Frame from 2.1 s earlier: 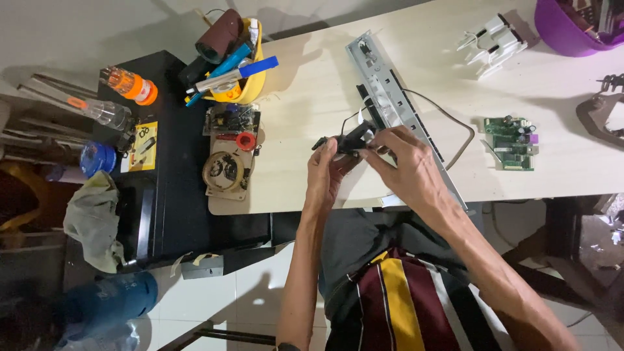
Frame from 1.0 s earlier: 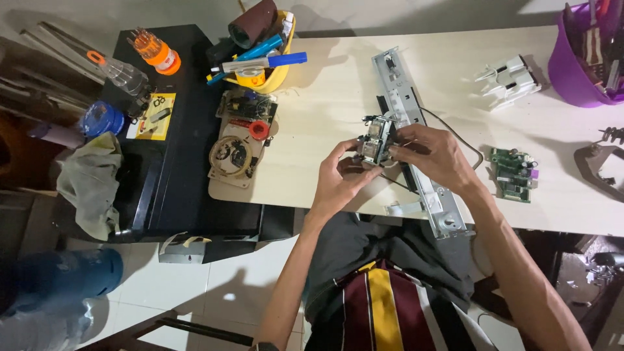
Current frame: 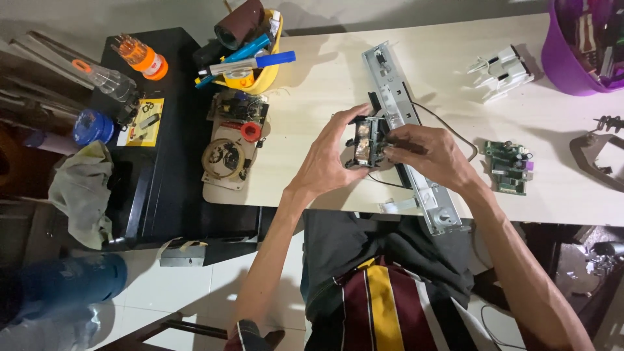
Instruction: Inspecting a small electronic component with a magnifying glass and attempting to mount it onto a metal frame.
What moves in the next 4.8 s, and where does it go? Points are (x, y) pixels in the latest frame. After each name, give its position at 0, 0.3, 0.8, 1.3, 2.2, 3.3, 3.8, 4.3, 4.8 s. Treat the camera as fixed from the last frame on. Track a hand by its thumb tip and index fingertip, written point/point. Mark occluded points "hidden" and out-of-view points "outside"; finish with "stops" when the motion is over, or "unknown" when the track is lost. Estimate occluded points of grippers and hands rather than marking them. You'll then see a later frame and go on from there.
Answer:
black plastic carriage with small circuit board: (368, 142) (369, 142) (364, 142) (370, 152) (379, 164) (383, 156) (379, 155) (376, 155) (372, 156)
left hand: (370, 172)/(368, 104) (374, 164)/(368, 112) (363, 154)/(354, 125) (364, 160)/(354, 141) (387, 187)/(381, 146) (389, 172)/(383, 119) (387, 171)/(389, 123) (383, 170)/(386, 124) (374, 168)/(381, 131)
right hand: (388, 157)/(387, 141) (389, 154)/(389, 136) (385, 161)/(385, 144) (385, 169)/(385, 169) (404, 172)/(406, 176) (403, 159)/(406, 156) (398, 155)/(406, 143) (398, 156)/(403, 149) (393, 158)/(394, 157)

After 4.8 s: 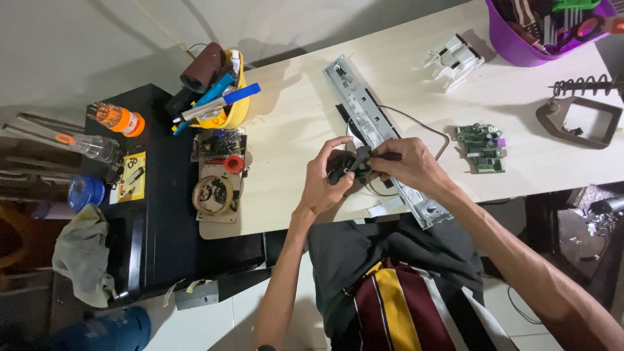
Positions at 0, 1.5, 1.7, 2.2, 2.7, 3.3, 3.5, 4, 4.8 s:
black plastic carriage with small circuit board: (350, 166) (348, 164) (349, 164) (349, 165) (351, 163) (347, 162) (338, 158) (325, 130) (322, 147)
left hand: (353, 177)/(352, 141) (357, 173)/(359, 147) (354, 172)/(360, 145) (356, 175)/(359, 149) (357, 172)/(360, 139) (353, 172)/(355, 137) (344, 167)/(347, 138) (324, 131)/(336, 110) (315, 146)/(329, 127)
right hand: (369, 163)/(371, 161) (367, 165)/(373, 161) (369, 166)/(375, 164) (367, 163)/(373, 160) (369, 163)/(371, 159) (371, 160)/(373, 155) (383, 148)/(382, 141) (408, 131)/(406, 125) (425, 171)/(420, 165)

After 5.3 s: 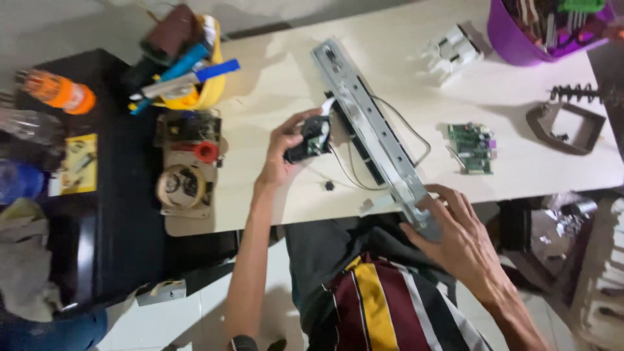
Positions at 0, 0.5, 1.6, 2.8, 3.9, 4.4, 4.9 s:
black plastic carriage with small circuit board: (310, 139) (307, 143) (294, 123) (299, 121) (300, 149) (305, 140) (325, 158)
long silver metal frame: (375, 139) (383, 135) (394, 124) (389, 132) (394, 128) stops
left hand: (302, 141)/(320, 114) (298, 141)/(320, 118) (297, 109)/(312, 109) (301, 114)/(320, 100) (291, 145)/(315, 111) (295, 136)/(324, 106) (317, 158)/(333, 125)
right hand: (404, 229)/(419, 207) (426, 216)/(442, 191) (453, 202)/(472, 174) (442, 210)/(459, 186) (348, 206)/(356, 193) (321, 211)/(316, 196) (340, 171)/(342, 156)

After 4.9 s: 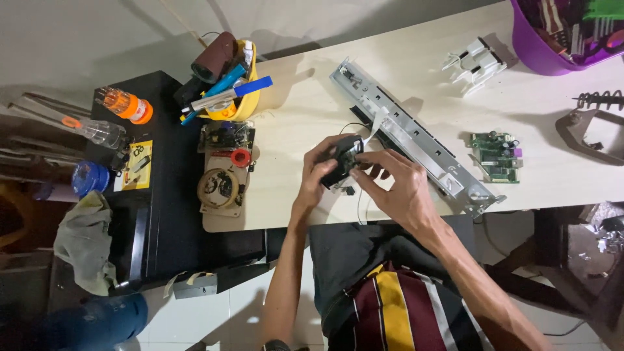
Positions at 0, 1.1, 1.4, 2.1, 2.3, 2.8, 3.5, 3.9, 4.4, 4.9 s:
black plastic carriage with small circuit board: (342, 161) (351, 163) (349, 163) (345, 157) (345, 156) (342, 154) (341, 143) (334, 143) (331, 149) (336, 151)
left hand: (335, 161)/(351, 131) (348, 156)/(362, 141) (347, 151)/(363, 140) (346, 143)/(359, 133) (347, 144)/(359, 134) (350, 146)/(354, 134) (340, 132)/(348, 122) (323, 113)/(353, 123) (323, 121)/(344, 127) (331, 134)/(344, 124)
right hand: (355, 172)/(357, 159) (362, 154)/(367, 147) (356, 155)/(362, 147) (355, 149)/(362, 142) (354, 148)/(361, 139) (353, 146)/(361, 137) (349, 140)/(352, 130) (341, 128)/(342, 121) (338, 135)/(341, 128) (340, 142)/(343, 133)

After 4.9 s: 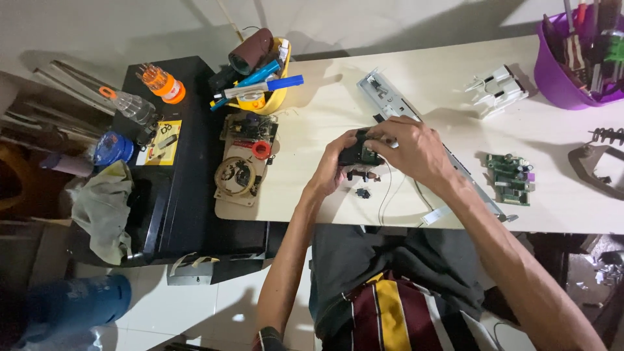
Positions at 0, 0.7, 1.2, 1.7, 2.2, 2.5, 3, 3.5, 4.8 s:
black plastic carriage with small circuit board: (361, 152) (363, 156) (360, 159) (355, 157) (354, 160) (355, 160) (347, 159) (341, 154) (340, 145)
left hand: (359, 136)/(370, 128) (365, 136)/(376, 129) (350, 145)/(375, 128) (345, 145)/(370, 128) (344, 149)/(370, 131) (344, 151)/(371, 132) (336, 147)/(366, 142) (330, 143)/(351, 137) (328, 135)/(341, 135)
right hand: (368, 143)/(370, 136) (370, 146)/(371, 137) (381, 153)/(379, 137) (384, 149)/(380, 137) (409, 145)/(406, 130) (399, 152)/(395, 136) (422, 153)/(422, 131) (434, 159)/(433, 145) (459, 172)/(463, 179)

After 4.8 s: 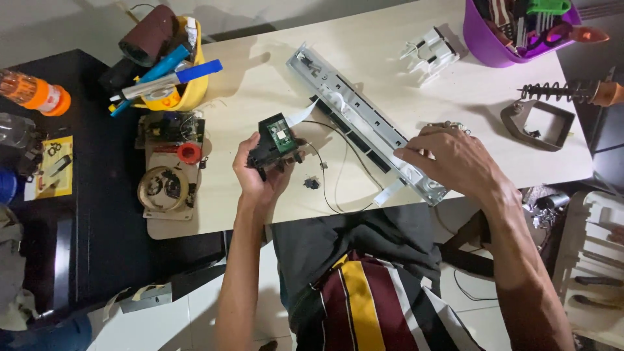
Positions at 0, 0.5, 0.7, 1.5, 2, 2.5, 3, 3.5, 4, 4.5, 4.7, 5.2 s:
black plastic carriage with small circuit board: (274, 142) (274, 145) (281, 149) (284, 156) (290, 154) (290, 155) (289, 157) (291, 159) (297, 154) (292, 143) stops
long silver metal frame: (367, 124) (364, 127) (357, 130) (349, 142) stops
left hand: (258, 133)/(273, 130) (257, 135)/(272, 132) (266, 135)/(281, 133) (281, 142)/(300, 136) (291, 149)/(299, 131) (292, 151)/(299, 134) (291, 149)/(300, 130) (286, 145)/(299, 123) (277, 144)/(301, 124) (283, 152)/(281, 115) (294, 154)/(279, 115) (294, 158)/(279, 116)
right hand: (402, 153)/(407, 158) (395, 155)/(404, 161) (374, 152)/(375, 150) (295, 149)/(294, 142) (299, 153)/(298, 144) (296, 162)/(303, 146) (296, 160)/(297, 142) (296, 162)/(299, 142) (297, 147)/(303, 129) (296, 130)/(304, 120) (293, 123)/(300, 113) (289, 123)/(298, 119)

